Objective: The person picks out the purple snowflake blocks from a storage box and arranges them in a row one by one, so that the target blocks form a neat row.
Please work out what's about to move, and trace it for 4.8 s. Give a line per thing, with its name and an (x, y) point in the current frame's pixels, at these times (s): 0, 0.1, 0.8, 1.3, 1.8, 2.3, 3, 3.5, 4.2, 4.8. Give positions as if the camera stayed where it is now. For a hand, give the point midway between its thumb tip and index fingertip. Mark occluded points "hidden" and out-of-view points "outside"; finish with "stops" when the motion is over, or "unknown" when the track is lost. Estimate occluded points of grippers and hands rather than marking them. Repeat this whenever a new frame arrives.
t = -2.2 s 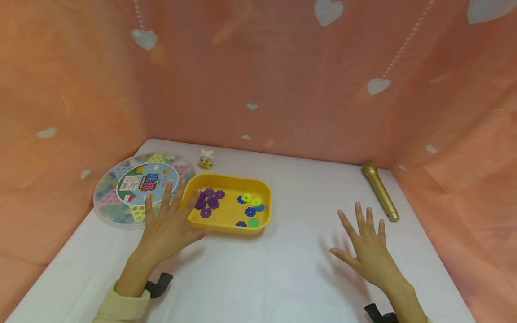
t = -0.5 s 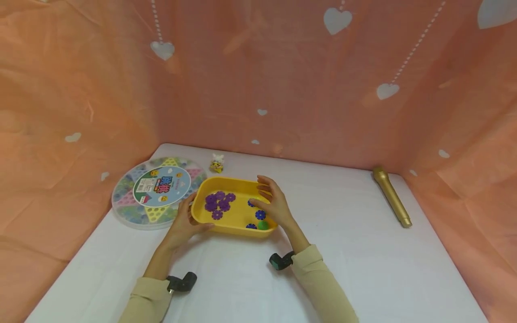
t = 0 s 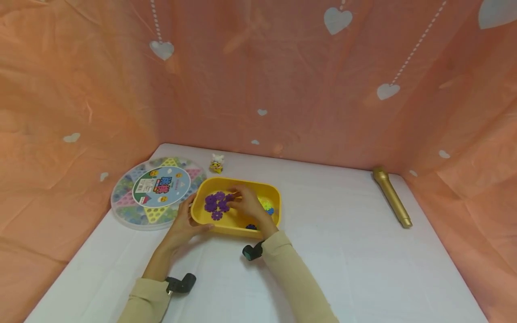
purple snowflake block: (224, 205) (224, 205) (225, 206) (227, 203) (242, 192) (297, 204) (291, 211) stops
right hand: (224, 196) (221, 199) (218, 208) (219, 210) (237, 195) (291, 205) (287, 213) (286, 208) (233, 186) (209, 198)

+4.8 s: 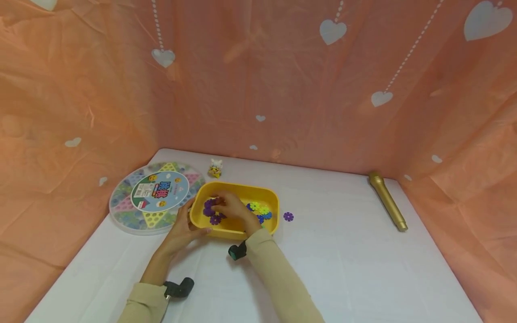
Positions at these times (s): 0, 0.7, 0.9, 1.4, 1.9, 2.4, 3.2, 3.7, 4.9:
purple snowflake block: hidden hidden hidden (215, 201) (280, 192) (307, 207) (298, 216) stops
right hand: (208, 202) (208, 209) (208, 210) (212, 202) (276, 193) (304, 208) (296, 217) (296, 219) (217, 197)

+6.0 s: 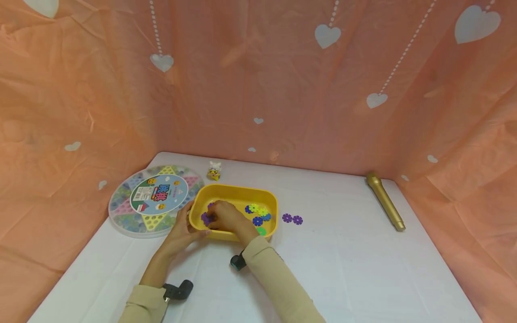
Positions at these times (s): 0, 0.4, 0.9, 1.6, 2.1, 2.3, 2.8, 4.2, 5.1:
purple snowflake block: hidden (212, 212) (267, 197) (311, 216) (308, 220) stops
right hand: (203, 223) (207, 214) (263, 200) (308, 218) (305, 223) (305, 223) (283, 191) (205, 211) (203, 217)

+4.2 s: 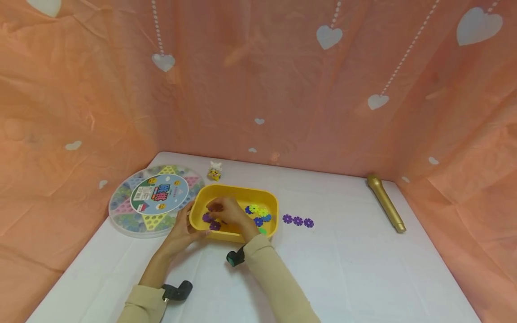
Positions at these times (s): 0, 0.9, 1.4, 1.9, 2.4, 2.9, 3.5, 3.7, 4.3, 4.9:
purple snowflake block: (208, 217) (209, 217) (224, 195) (277, 191) (316, 208) (322, 224) stops
right hand: (205, 211) (203, 218) (219, 196) (272, 192) (312, 209) (318, 224) (315, 221) (302, 201) (251, 184) (214, 206)

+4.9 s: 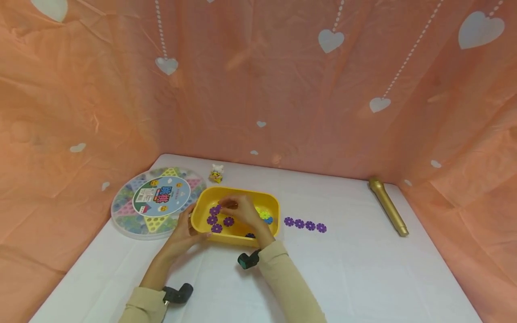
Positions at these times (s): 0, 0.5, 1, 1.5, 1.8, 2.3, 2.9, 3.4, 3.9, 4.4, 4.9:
purple snowflake block: (212, 220) (212, 220) (214, 220) (216, 221) (225, 217) (282, 205) (330, 220) (333, 228) stops
right hand: (216, 208) (210, 229) (211, 231) (212, 230) (219, 220) (276, 206) (324, 221) (327, 230) (317, 205) (261, 193) (232, 203)

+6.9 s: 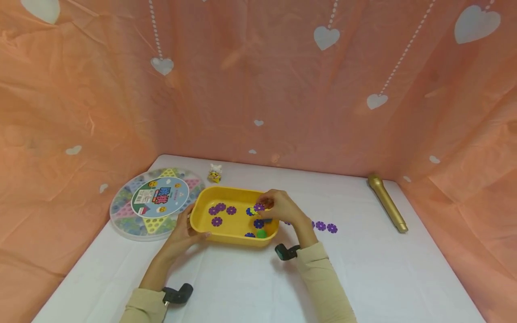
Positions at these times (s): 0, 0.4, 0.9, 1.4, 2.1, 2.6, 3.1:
purple snowflake block: (259, 207) (310, 212) (339, 224) (344, 229) stops
right hand: (255, 211) (305, 214) (334, 225) (340, 231) (326, 204) (257, 187) (232, 189)

